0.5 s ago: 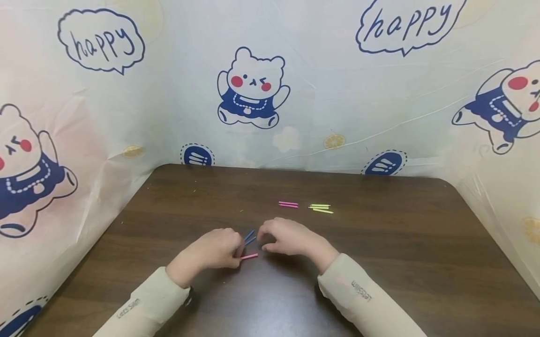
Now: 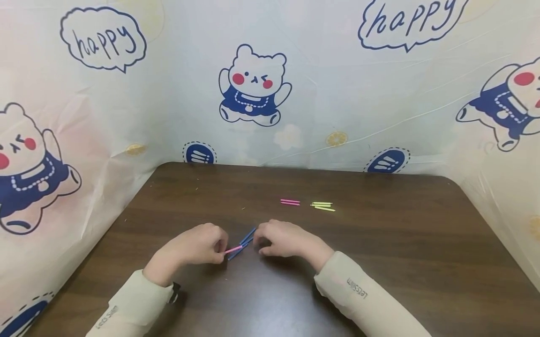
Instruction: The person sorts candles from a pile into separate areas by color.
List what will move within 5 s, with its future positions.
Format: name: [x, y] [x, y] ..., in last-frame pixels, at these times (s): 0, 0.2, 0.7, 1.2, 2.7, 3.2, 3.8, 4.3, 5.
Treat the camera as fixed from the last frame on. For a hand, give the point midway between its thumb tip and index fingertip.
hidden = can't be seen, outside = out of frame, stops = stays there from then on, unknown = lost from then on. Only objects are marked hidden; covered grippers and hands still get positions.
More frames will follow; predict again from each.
pink candle: [232, 250] [230, 248] [233, 227] [247, 214] [287, 207] stops
left hand: [212, 256] [210, 255] [214, 234] [230, 220] [270, 208] [273, 207] [276, 204] [263, 203] [240, 209]

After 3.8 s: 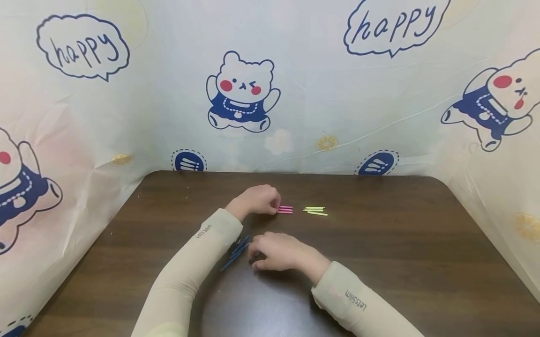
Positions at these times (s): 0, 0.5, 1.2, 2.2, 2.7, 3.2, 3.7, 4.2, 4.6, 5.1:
blue candle: [239, 251] [239, 251] [239, 251] [239, 251] [239, 250] [239, 251] [240, 252] [241, 251] [240, 248] [238, 232]
left hand: [268, 210] [255, 210] [231, 216] [214, 246] [213, 249] [216, 252] [220, 254] [223, 256] [221, 253] [218, 237]
right hand: [244, 265] [244, 262] [245, 258] [245, 246] [241, 248] [244, 249] [244, 251] [245, 251] [245, 249] [250, 248]

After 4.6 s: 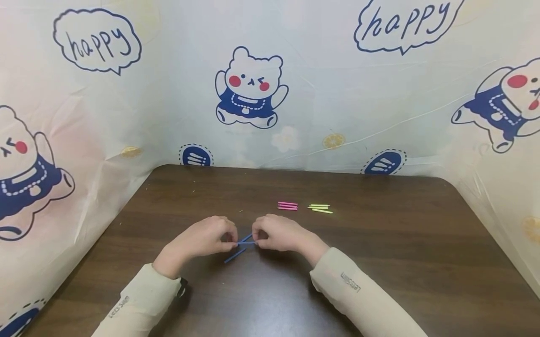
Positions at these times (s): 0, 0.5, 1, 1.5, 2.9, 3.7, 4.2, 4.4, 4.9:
blue candle: [246, 242] [244, 227] [256, 205] [262, 199] stops
blue candle: [235, 256] [235, 256] [235, 256] [235, 256] [236, 260] [246, 257] [249, 252] stops
left hand: [227, 247] [224, 231] [238, 208] [245, 202] [240, 201] [231, 215] [239, 245] [240, 249] [240, 255]
right hand: [250, 243] [255, 243] [247, 250] [241, 253] [240, 255] [251, 253] stops

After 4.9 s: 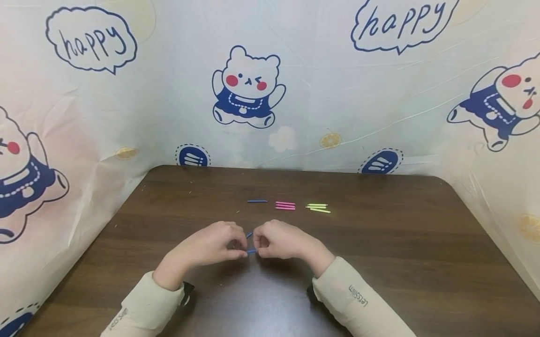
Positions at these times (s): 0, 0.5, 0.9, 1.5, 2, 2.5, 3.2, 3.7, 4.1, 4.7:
blue candle: [249, 252] [249, 251] [247, 250] [233, 232] [228, 217] [236, 210] [248, 203] [256, 203] stops
left hand: [238, 256] [236, 255] [230, 254] [216, 236] [213, 221] [223, 211] [236, 205] [243, 204] [246, 204] [248, 204]
right hand: [253, 252] [252, 251] [250, 248] [257, 240] [255, 241] [250, 237] [245, 237] [247, 240] [250, 242] [252, 244]

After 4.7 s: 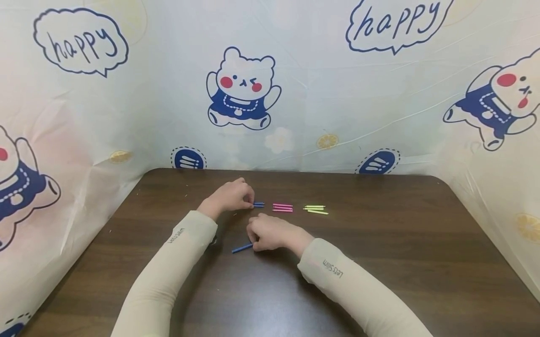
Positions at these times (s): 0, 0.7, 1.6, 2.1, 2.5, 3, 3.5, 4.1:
blue candle: [243, 248] [248, 247] [255, 244] [259, 245] [258, 247] [257, 246] [246, 232] [250, 218]
left hand: [244, 207] [234, 208] [239, 236] [246, 245] [243, 251] [238, 250] [231, 234] [236, 220]
right hand: [249, 247] [253, 245] [263, 244] [264, 245] [263, 247] [261, 244] [267, 240] [281, 240]

